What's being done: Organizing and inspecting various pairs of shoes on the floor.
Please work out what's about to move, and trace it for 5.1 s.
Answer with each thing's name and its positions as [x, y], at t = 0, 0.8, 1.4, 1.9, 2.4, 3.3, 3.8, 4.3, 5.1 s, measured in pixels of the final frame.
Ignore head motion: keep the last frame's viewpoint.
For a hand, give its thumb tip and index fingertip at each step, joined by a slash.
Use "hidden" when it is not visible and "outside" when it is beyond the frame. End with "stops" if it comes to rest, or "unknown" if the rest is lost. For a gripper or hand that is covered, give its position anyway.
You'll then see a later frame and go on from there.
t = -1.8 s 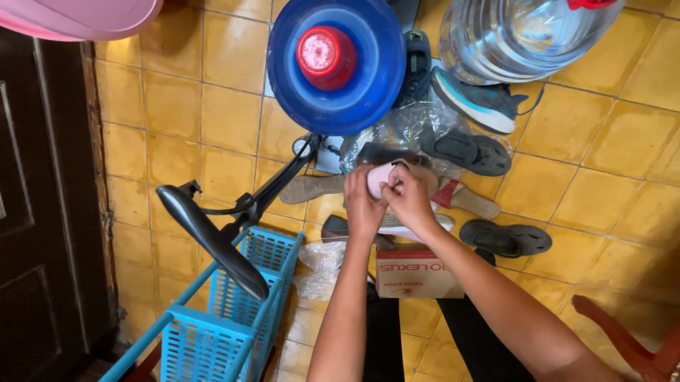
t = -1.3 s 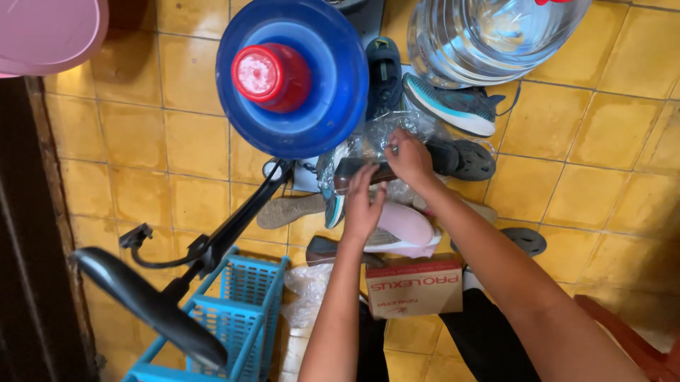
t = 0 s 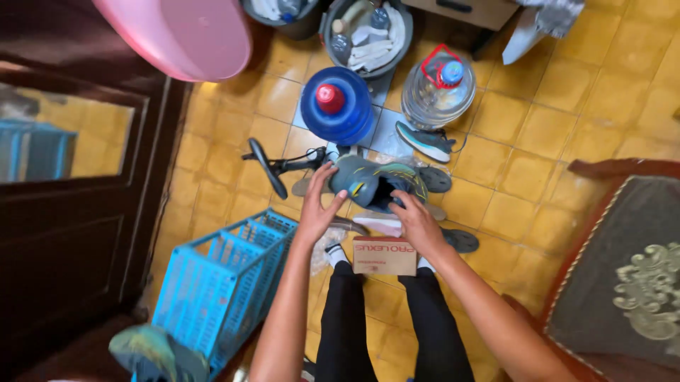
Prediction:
blue-grey running shoe with yellow stripes: [377, 183] outside outside outside outside outside outside outside outside
blue-grey running shoe with yellow stripes: [159, 355] [159, 355] [159, 355] [159, 355] [158, 363] [131, 372] stops
left hand: [345, 193]/[333, 168] outside outside outside outside outside outside outside outside
right hand: [405, 223]/[392, 207] outside outside outside outside/[147, 366] outside outside outside outside

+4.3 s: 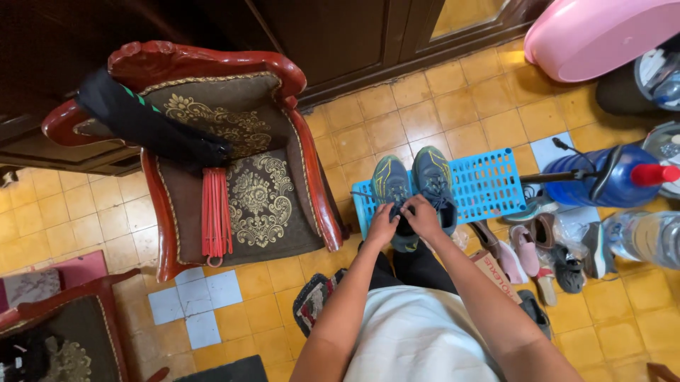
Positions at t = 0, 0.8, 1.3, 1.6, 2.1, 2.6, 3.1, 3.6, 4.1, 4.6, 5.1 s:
blue-grey running shoe with yellow stripes: [394, 197] [404, 204] [401, 203] [400, 200] [400, 200] [399, 203] [402, 203] [402, 205] [404, 201] stops
left hand: [399, 214]/[392, 199] [363, 190]/[376, 196] [382, 200]/[365, 192] [399, 221]/[393, 214] [397, 220]/[390, 215] [403, 211]/[393, 209] [399, 196]/[398, 192] [409, 207]/[406, 201] [406, 208]/[411, 199] [402, 203]/[400, 207] [400, 214]/[395, 201]
right hand: [402, 209]/[406, 207] [425, 167]/[416, 176] [419, 200]/[420, 197] [413, 223]/[408, 220] [411, 214]/[410, 207] [413, 203]/[414, 204] [420, 186]/[415, 189] [408, 184]/[405, 186] [409, 190]/[410, 187] [413, 185]/[413, 184] [430, 203]/[424, 185]

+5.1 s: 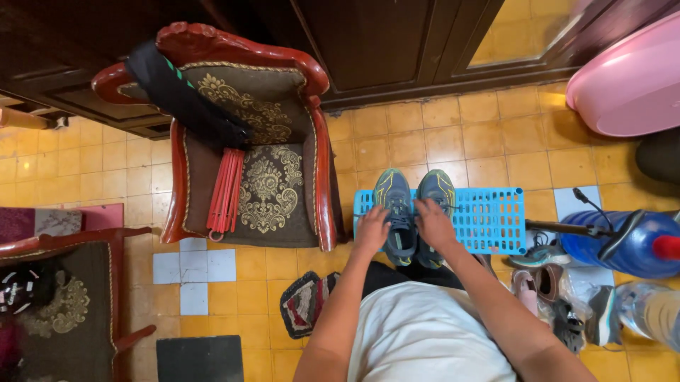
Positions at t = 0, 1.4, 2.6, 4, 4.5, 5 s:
left hand: [387, 222]/[385, 209] [393, 216]/[393, 211] [395, 223]/[388, 218] [390, 230]/[386, 228] [384, 233]/[384, 233] [378, 232]/[376, 230]
right hand: [416, 218]/[415, 199] [405, 215]/[402, 207] [405, 220]/[401, 221] [417, 200]/[412, 190] [407, 222]/[404, 216] [411, 222]/[412, 215]

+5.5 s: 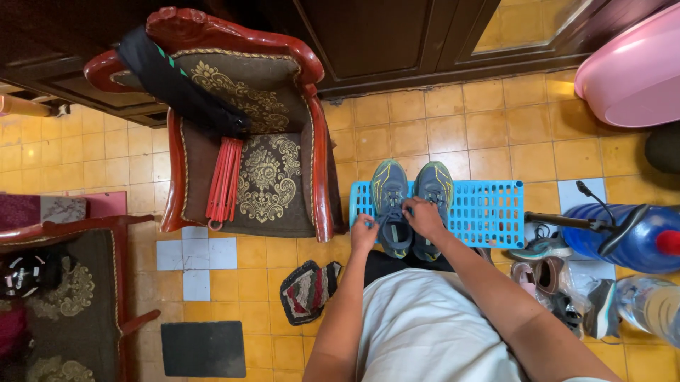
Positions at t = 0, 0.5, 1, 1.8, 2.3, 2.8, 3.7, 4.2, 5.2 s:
blue-grey running shoe with yellow stripes: [391, 207] [388, 208] [386, 208] [385, 211] [388, 211] [387, 207] [387, 200] [394, 203] [479, 201]
blue-grey running shoe with yellow stripes: [432, 207] [432, 207] [432, 207] [432, 207] [432, 207] [432, 207] [432, 207] [432, 202] [516, 205]
left hand: [373, 218]/[369, 217] [379, 224]/[373, 219] [381, 221]/[380, 214] [381, 226]/[374, 230] [385, 226]/[380, 219] [391, 237]/[391, 235] [386, 225]/[389, 212] [390, 228]/[393, 216] [455, 229]/[450, 207]
right hand: [404, 211]/[405, 209] [405, 208]/[406, 202] [399, 209]/[389, 201] [398, 206]/[398, 206] [398, 214]/[396, 212] [396, 235]/[396, 231] [399, 226]/[399, 223] [430, 228]/[453, 216] [528, 235]/[533, 229]

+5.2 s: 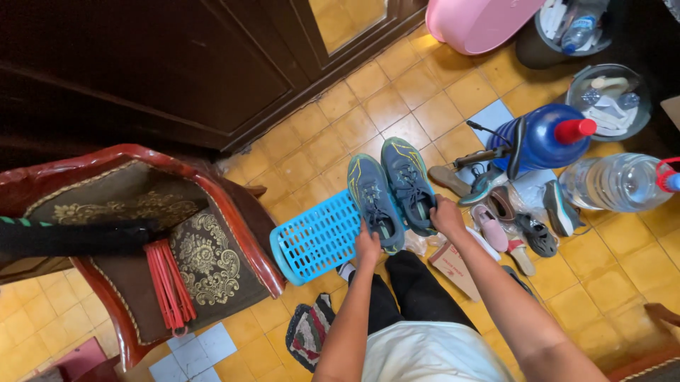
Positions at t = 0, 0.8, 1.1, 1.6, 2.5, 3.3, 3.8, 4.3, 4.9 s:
blue-grey running shoe with yellow stripes: [375, 202] [380, 200] [377, 202] [361, 237] [361, 237] [374, 194] [374, 197] [370, 194] [367, 194]
left hand: [375, 232]/[360, 215] [384, 228]/[368, 211] [377, 231]/[360, 216] [249, 257]/[248, 231] [311, 268]/[324, 242] [377, 206]/[372, 189] [401, 203]/[399, 190] [396, 201]/[394, 200] [399, 206]/[399, 207]
right hand: [432, 207]/[434, 199] [433, 203]/[435, 191] [433, 202]/[441, 188] [458, 266]/[468, 245] [427, 320]/[437, 307] [389, 224]/[399, 225] [407, 196]/[405, 186] [401, 195]/[397, 180] [404, 212]/[405, 209]

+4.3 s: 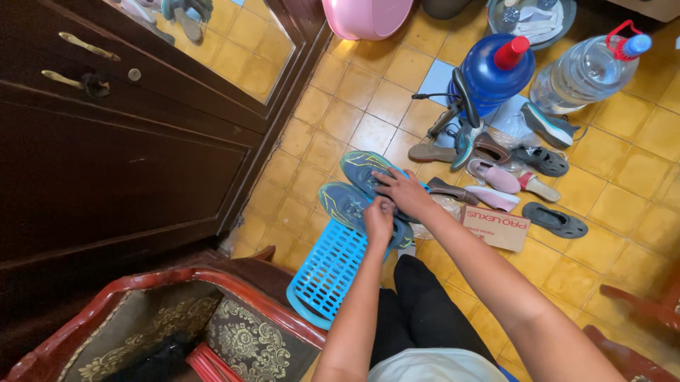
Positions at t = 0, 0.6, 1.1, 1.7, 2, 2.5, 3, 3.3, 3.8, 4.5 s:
left hand: [392, 203]/[390, 203] [398, 204]/[399, 204] [398, 209]/[399, 208] [397, 213]/[399, 199] [398, 222]/[398, 212] [389, 237]/[392, 222] [368, 288]/[374, 262] [444, 324]/[455, 292] [600, 347]/[608, 310] [654, 327]/[654, 290]
right hand: [389, 199]/[377, 189] [404, 209]/[403, 206] [398, 193]/[403, 187] [407, 208]/[406, 208] [405, 210]/[400, 205] [429, 208]/[424, 199] [567, 308]/[578, 281] outside outside outside

